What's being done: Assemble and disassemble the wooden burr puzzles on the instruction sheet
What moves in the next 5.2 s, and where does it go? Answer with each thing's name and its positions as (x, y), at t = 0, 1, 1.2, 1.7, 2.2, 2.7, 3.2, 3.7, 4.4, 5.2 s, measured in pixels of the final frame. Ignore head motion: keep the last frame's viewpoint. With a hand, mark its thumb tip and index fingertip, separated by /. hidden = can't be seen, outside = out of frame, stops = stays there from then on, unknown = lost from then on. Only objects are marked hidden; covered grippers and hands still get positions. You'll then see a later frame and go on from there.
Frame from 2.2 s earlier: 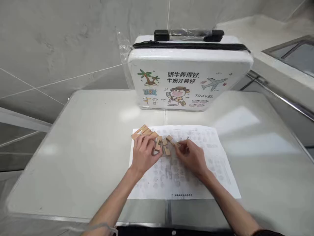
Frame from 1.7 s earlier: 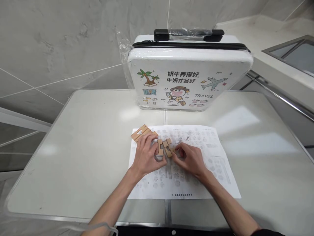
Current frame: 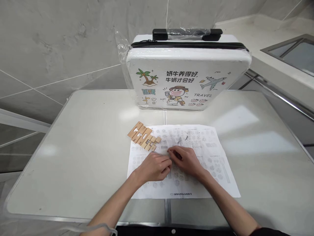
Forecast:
left hand: (166, 165)/(168, 169) (165, 164)/(167, 168) (165, 164)/(167, 168) (164, 164)/(167, 169) (160, 162)/(164, 168) (139, 133)/(138, 130) (143, 134)/(137, 129) (144, 134)/(139, 129) (141, 135)/(136, 132) (136, 138)/(132, 141)

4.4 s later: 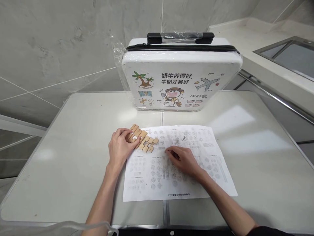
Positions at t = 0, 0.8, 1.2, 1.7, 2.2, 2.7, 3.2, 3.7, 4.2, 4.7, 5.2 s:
flat slotted wooden burr puzzle: (135, 134) (136, 136) (136, 134) (172, 152) (177, 148) (176, 150) (177, 153) (173, 153) (179, 154) (175, 154) (173, 156)
flat notched wooden slat: hidden hidden hidden hidden (189, 149) (192, 145) (188, 145) (195, 144) (194, 140) (188, 143) (181, 144)
left hand: (139, 137)/(134, 134) (134, 140)/(130, 143) (136, 136)/(132, 140) (177, 157)/(172, 161) (179, 143)/(183, 151) (174, 142)/(181, 151) (177, 146)/(184, 154) (178, 147)/(177, 155) (184, 155)/(185, 158) (181, 154)/(179, 155) (181, 157)/(179, 159)
right hand: (168, 152)/(166, 154) (168, 152)/(166, 153) (168, 152)/(166, 154) (174, 151)/(171, 149) (185, 136)/(181, 140) (186, 135)/(189, 146) (181, 143)/(185, 151) (190, 132)/(190, 140) (188, 135)/(184, 141) (185, 138)/(181, 143) (182, 143)/(177, 145)

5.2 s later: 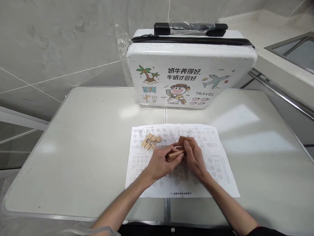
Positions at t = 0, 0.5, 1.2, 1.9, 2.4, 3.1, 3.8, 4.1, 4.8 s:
flat slotted wooden burr puzzle: (175, 155) (176, 154) (177, 139) (176, 140) stops
flat notched wooden slat: (184, 142) (190, 144) hidden hidden hidden hidden hidden (180, 138) (181, 137)
left hand: (184, 156)/(182, 157) (183, 151)/(177, 164) (174, 140)/(173, 147) (174, 141)/(174, 147) (173, 142)/(174, 147) (172, 141)/(172, 146) (173, 141)/(173, 146) (173, 141)/(173, 147) (175, 142)/(178, 147)
right hand: (185, 141)/(179, 143) (193, 139)/(188, 141) (189, 135)/(183, 134) (186, 139)/(178, 137) (186, 139)/(177, 135) (184, 139)/(177, 135) (184, 139)/(176, 136) (180, 142)/(180, 148) (183, 141)/(187, 148)

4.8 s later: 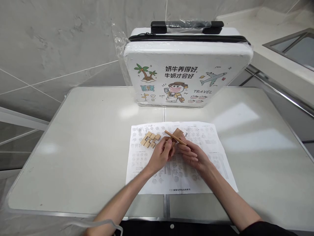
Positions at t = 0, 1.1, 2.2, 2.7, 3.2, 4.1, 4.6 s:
flat notched wooden slat: (179, 134) (193, 138) (184, 136) (184, 138) (183, 137) (181, 139) (176, 139)
left hand: (173, 140)/(176, 145) (168, 137)/(174, 141) (171, 138)/(176, 141) (173, 140)/(178, 143) (172, 140)/(177, 143) (175, 142)/(180, 145) (181, 149)/(183, 157)
right hand: (181, 139)/(185, 146) (196, 130)/(191, 130) (193, 132)/(185, 139) (193, 134)/(189, 146) (189, 132)/(187, 148) (187, 134)/(185, 149) (182, 136)/(179, 144)

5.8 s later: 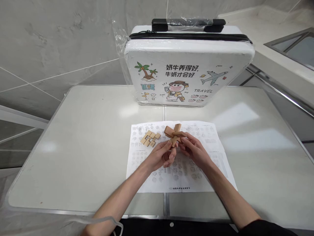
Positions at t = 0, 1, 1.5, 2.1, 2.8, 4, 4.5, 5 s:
flat slotted wooden burr puzzle: (175, 135) (205, 125) (207, 124) stops
notched wooden block: (146, 137) (146, 137) (146, 137) (146, 137) (149, 141) hidden (160, 143) (162, 146)
notched wooden block: (150, 139) (150, 139) (150, 139) (150, 139) (153, 141) (169, 143) (168, 143) (172, 138)
notched wooden block: (155, 140) (155, 140) (155, 140) (155, 140) (157, 138) (173, 142) (168, 142) (168, 142)
left hand: (172, 141)/(177, 148) (175, 142)/(175, 149) (177, 143)/(176, 150) (180, 147)/(177, 152) (159, 153)/(161, 134) (181, 151)/(174, 133) (168, 157)/(164, 136) (170, 156)/(164, 136)
right hand: (182, 138)/(177, 139) (203, 125)/(203, 131) (206, 124)/(206, 128) (208, 124)/(207, 127) (187, 131)/(186, 132) (181, 134)/(180, 136) (168, 152)/(172, 147) (176, 146)/(173, 142)

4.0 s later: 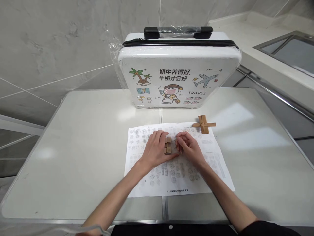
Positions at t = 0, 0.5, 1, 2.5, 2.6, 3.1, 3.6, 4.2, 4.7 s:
notched wooden block: hidden (157, 146) (159, 149) (153, 141) (154, 141) (154, 141) (156, 144) (161, 151) (162, 153)
notched wooden block: (166, 146) (164, 146) (168, 141) (152, 138) (153, 138) (153, 138) (155, 141) (161, 147) (162, 149)
notched wooden block: (169, 146) (162, 146) (162, 146) (162, 146) (160, 145) (162, 144) (164, 148) (162, 153) (162, 153)
left hand: (178, 153)/(170, 136) (165, 160)/(161, 139) (167, 159)/(161, 139) (160, 149)/(152, 133) (161, 150)/(153, 134) (161, 151)/(154, 134) (163, 155)/(156, 136) (168, 163)/(162, 142) (169, 167)/(164, 144)
right hand: (177, 137)/(176, 139) (166, 155)/(169, 150) (173, 149)/(170, 145) (165, 153)/(165, 146) (165, 153)/(164, 147) (169, 152)/(169, 147) (170, 157)/(165, 140) (170, 156)/(161, 146) (170, 156)/(163, 148)

